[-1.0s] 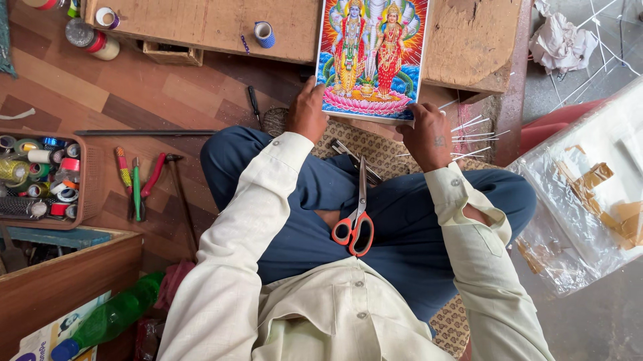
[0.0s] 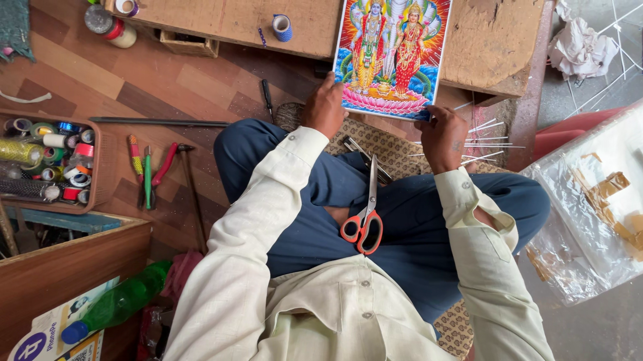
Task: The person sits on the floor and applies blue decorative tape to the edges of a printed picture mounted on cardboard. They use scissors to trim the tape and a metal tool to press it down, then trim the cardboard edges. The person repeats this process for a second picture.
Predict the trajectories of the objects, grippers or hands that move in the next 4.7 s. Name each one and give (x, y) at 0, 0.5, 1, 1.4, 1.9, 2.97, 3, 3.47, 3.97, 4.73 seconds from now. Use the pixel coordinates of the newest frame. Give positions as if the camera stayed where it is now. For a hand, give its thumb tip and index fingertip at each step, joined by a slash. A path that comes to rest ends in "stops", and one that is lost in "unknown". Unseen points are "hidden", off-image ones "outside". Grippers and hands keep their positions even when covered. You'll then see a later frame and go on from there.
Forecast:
clear plastic bag with brown tape: (591, 206) (591, 206) (591, 206) (591, 206) (587, 231) outside outside outside outside (555, 196)
left hand: (344, 108)/(341, 84) (343, 103)/(345, 81) (382, 117)/(381, 116) (547, 272)/(584, 261) (555, 252)/(574, 222) (591, 242)/(614, 236) (591, 242)/(614, 236) (592, 238)/(620, 235) (610, 261)/outside (321, 70)/(303, 49)
right hand: (417, 124)/(428, 106) (422, 109)/(425, 86) (514, 222)/(527, 223) (566, 294)/(553, 286) (567, 301)/(549, 291) (627, 199)/outside (638, 197)/outside outside (526, 241)/(569, 248) unknown

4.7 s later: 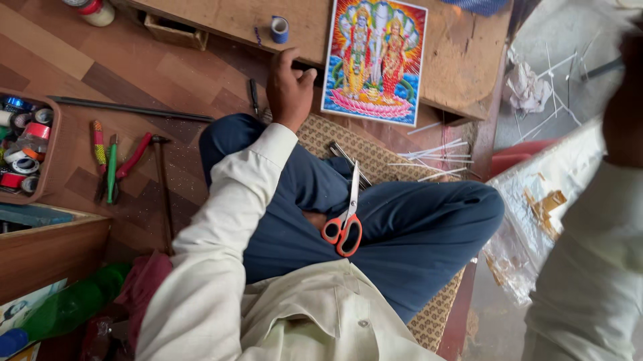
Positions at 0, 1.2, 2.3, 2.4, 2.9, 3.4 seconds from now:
colorful deity picture on cardboard: (374, 60) (373, 76) (373, 76) (372, 79) (372, 83) (374, 74)
left hand: (318, 74)/(303, 52) (327, 112)/(330, 79) (330, 110)/(330, 84) stops

